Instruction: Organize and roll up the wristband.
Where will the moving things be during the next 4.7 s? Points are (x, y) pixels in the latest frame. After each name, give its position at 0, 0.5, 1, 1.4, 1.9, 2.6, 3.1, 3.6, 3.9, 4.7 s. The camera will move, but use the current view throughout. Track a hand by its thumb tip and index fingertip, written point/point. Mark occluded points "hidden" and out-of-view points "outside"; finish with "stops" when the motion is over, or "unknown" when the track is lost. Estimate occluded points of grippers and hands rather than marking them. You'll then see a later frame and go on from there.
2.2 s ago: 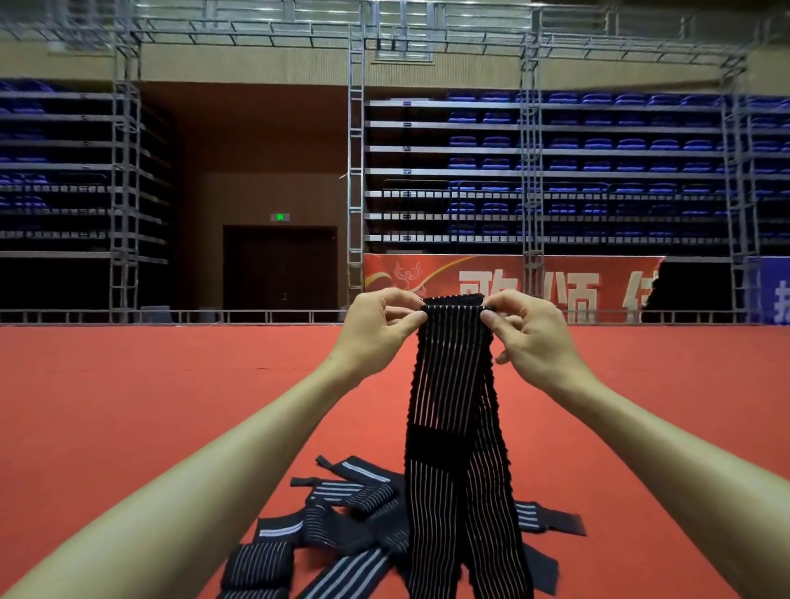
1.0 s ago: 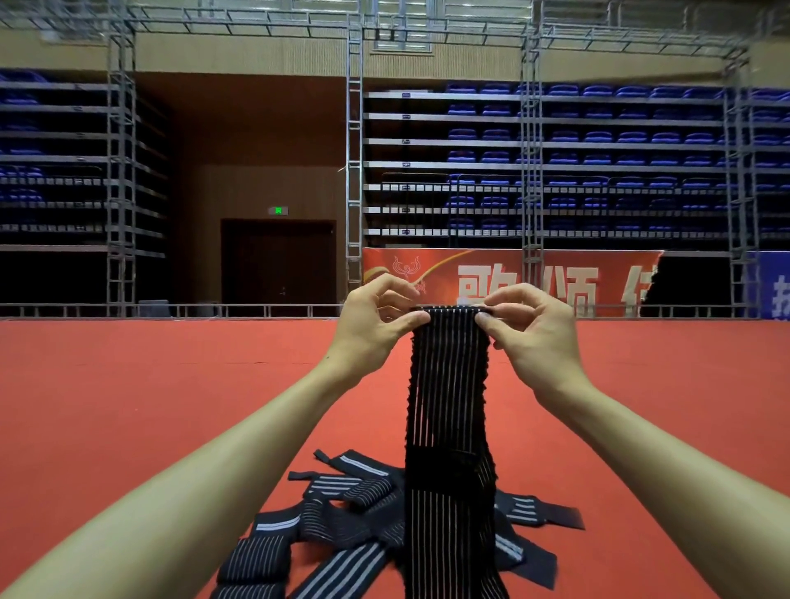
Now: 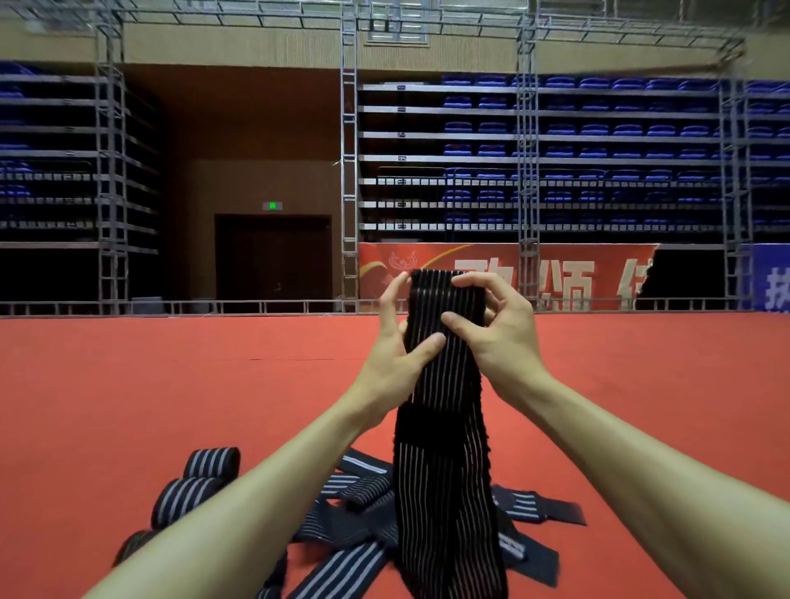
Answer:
black pinstriped elastic wrap: (441, 430) (450, 425) (451, 427) (462, 391) (463, 424) (451, 509) (447, 548) (440, 540) stops
left hand: (438, 331)/(413, 270) (446, 375)/(426, 298) (459, 418)/(433, 330) (464, 472)/(446, 377) (463, 547)/(450, 441) outside/(458, 572) (436, 561)/(435, 546) (415, 479)/(422, 471) (415, 484)/(423, 475) (420, 484)/(419, 466)
right hand: (443, 316)/(452, 285) (446, 317)/(449, 274) (450, 314)/(457, 272) (467, 287)/(478, 244) (467, 308)/(475, 270) (460, 391)/(459, 361) (446, 428)/(446, 421) (437, 482)/(435, 468) (440, 480)/(437, 472) (437, 489)/(440, 461)

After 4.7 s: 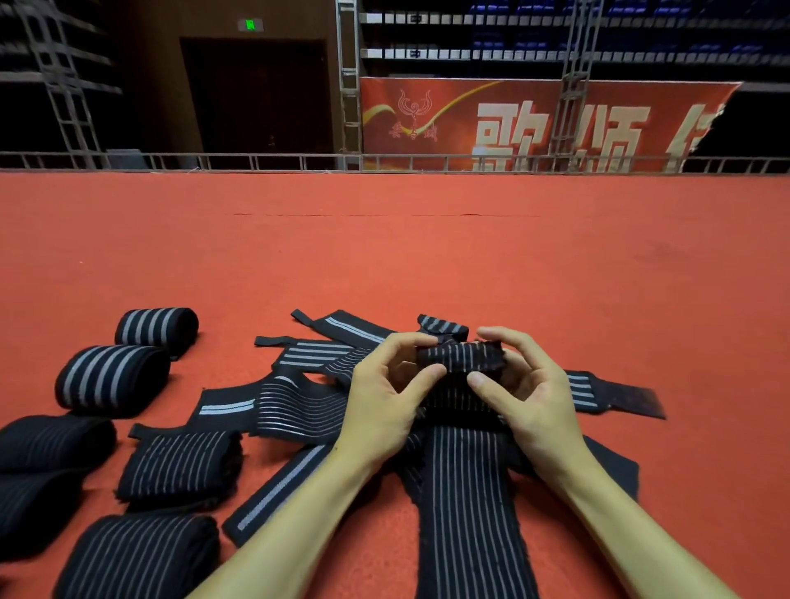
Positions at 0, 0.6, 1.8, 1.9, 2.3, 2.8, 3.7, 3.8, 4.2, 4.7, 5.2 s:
black pinstriped elastic wrap: (467, 442) (465, 441) (464, 435) (463, 435) (463, 435) (460, 429) (462, 427) (462, 426) (462, 423) (465, 423) (459, 421)
left hand: (439, 365)/(439, 341) (434, 372)/(443, 357) (438, 371)/(440, 351) (436, 374)/(442, 356) (448, 368)/(444, 349) (441, 371)/(436, 335) (447, 381)/(446, 358) (450, 377)/(446, 359) (445, 382)/(441, 354) (462, 383)/(451, 342) (431, 394)/(446, 358)
right hand: (468, 375)/(473, 335) (463, 373)/(469, 338) (464, 367)/(470, 332) (468, 366)/(465, 336) (463, 377)/(466, 359) (464, 371)/(470, 339) (466, 373)/(466, 350) (467, 375)/(468, 352) (468, 378)/(474, 341) (459, 382)/(468, 341) (457, 381)/(459, 349)

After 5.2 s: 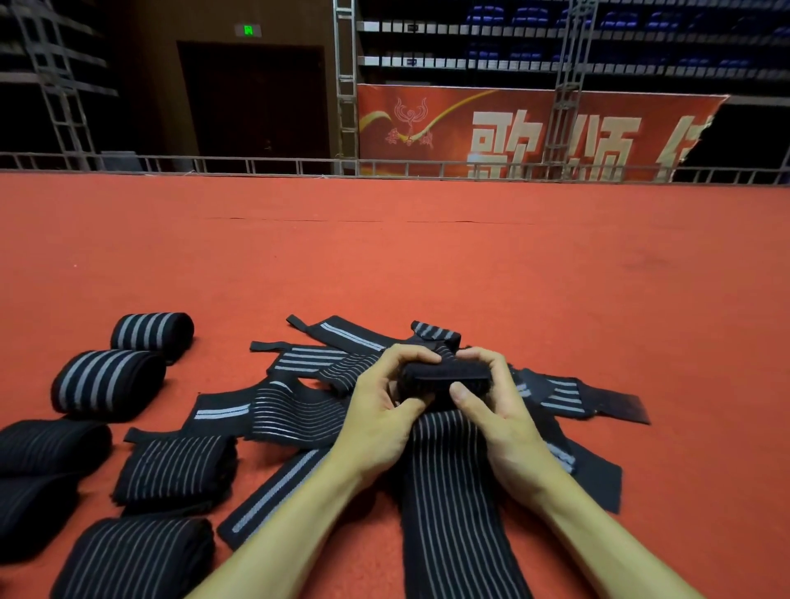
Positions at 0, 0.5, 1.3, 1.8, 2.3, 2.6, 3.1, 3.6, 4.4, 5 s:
black pinstriped elastic wrap: (449, 426) (452, 426) (453, 421) (451, 409) (450, 403) (452, 400) (450, 389) (457, 390) (457, 394) (445, 389)
left hand: (423, 400)/(438, 365) (444, 366)/(446, 358) (449, 385)/(444, 358) (442, 407)/(444, 358) (449, 378)/(441, 352) (447, 398)/(443, 349) (449, 383)/(439, 346) (447, 371)/(447, 361) (447, 395)/(455, 360) (435, 399)/(436, 360)
right hand: (447, 387)/(450, 356) (457, 378)/(456, 362) (456, 387)/(470, 351) (449, 384)/(462, 359) (456, 383)/(463, 356) (452, 383)/(461, 358) (453, 386)/(469, 347) (451, 388)/(468, 360) (458, 394)/(462, 363) (447, 395)/(459, 367)

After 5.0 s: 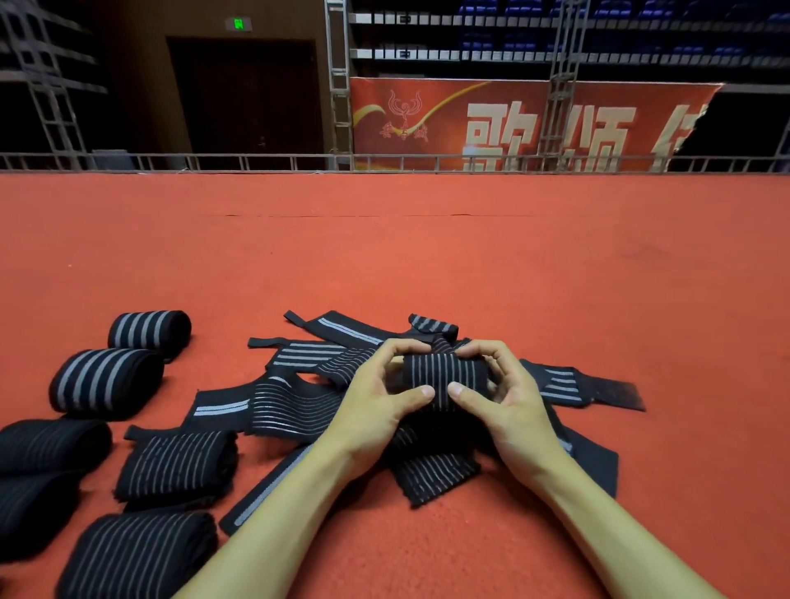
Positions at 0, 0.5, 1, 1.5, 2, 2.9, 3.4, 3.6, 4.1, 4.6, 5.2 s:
black pinstriped elastic wrap: (443, 380) (431, 420) outside outside outside outside stops
black pinstriped wrap with logo: (432, 467) (432, 467) (432, 467) (432, 467) (432, 467) (432, 467) (432, 467) (428, 453) (421, 441) (415, 440) (463, 484)
left hand: (434, 391)/(434, 352) (411, 431)/(421, 395) outside/(200, 587) outside outside (181, 551)/(192, 526) (382, 413)/(394, 397) (412, 424)/(431, 409) (415, 430)/(427, 404) (397, 398)/(419, 376) (399, 438)/(459, 398)
right hand: (445, 387)/(457, 358) (443, 429)/(452, 405) outside outside outside (209, 562)/(246, 507) (411, 424)/(428, 405) (420, 439)/(434, 417) (424, 433)/(434, 430) (440, 402)/(429, 400) (562, 436)/(545, 418)

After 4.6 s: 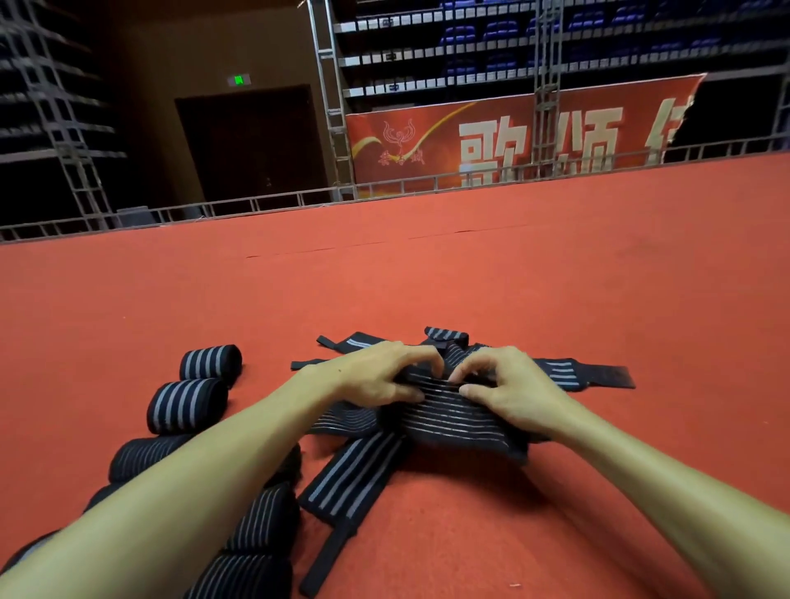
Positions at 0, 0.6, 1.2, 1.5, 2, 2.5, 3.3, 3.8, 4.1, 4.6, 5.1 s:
black pinstriped wrap with logo: (438, 414) (468, 430) (537, 441) (529, 455) (534, 462) (511, 469) (488, 470) (493, 465) (487, 455) (484, 419) (512, 339)
left hand: (422, 394)/(438, 374) (427, 420)/(470, 386) (422, 441)/(463, 412) (411, 451)/(452, 425) (409, 456)/(438, 438) (491, 435)/(505, 418) (450, 396)/(455, 396) (436, 392)/(462, 392) (447, 378)/(462, 351) (447, 309)/(455, 266) (471, 392)/(491, 306)
right hand: (456, 393)/(447, 390) (552, 407)/(536, 392) (650, 413)/(634, 398) (649, 438)/(629, 418) (603, 435)/(596, 422) (504, 414)/(496, 397) (461, 377)/(462, 377) (477, 385)/(483, 385) (484, 371)/(486, 349) (479, 320)/(482, 285) (526, 226)/(535, 153)

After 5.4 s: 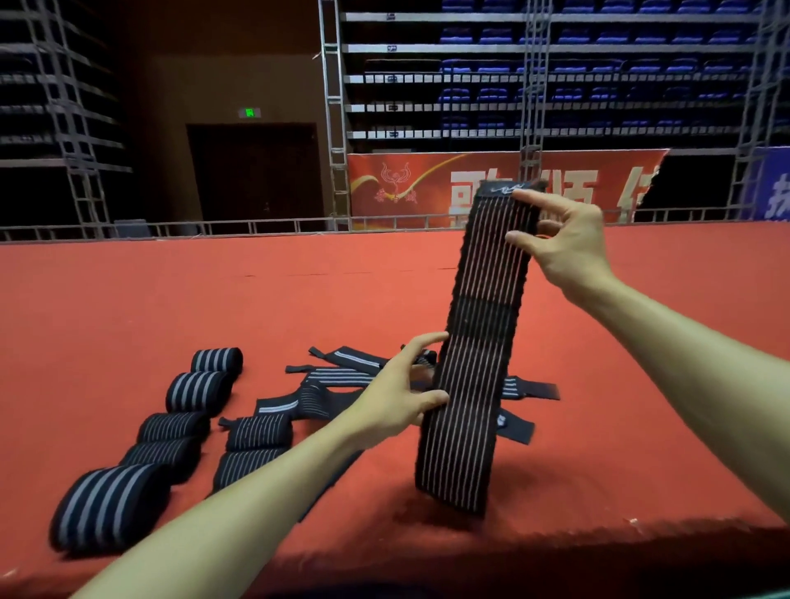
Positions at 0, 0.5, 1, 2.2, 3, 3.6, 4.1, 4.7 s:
black pinstriped wrap with logo: (479, 340) (474, 407) (468, 434) (463, 446) (463, 446) (463, 447) (462, 445) (466, 439)
black pinstriped elastic wrap: (331, 400) (331, 400) (331, 400) (425, 378) (437, 372) (431, 369) (432, 373) (425, 352)
left hand: (440, 390)/(452, 335) (443, 450)/(452, 415) (418, 409)/(420, 400) (406, 389)/(418, 367) (429, 369)/(428, 365) (411, 382)/(428, 358) (415, 376)/(429, 352) (419, 347)/(426, 327)
right hand: (506, 235)/(516, 187) (489, 327)/(492, 290) (486, 370)/(487, 336) (474, 405)/(474, 372) (477, 401)/(479, 371) (478, 402)/(480, 372) (478, 402)/(479, 372) (481, 395)/(486, 366)

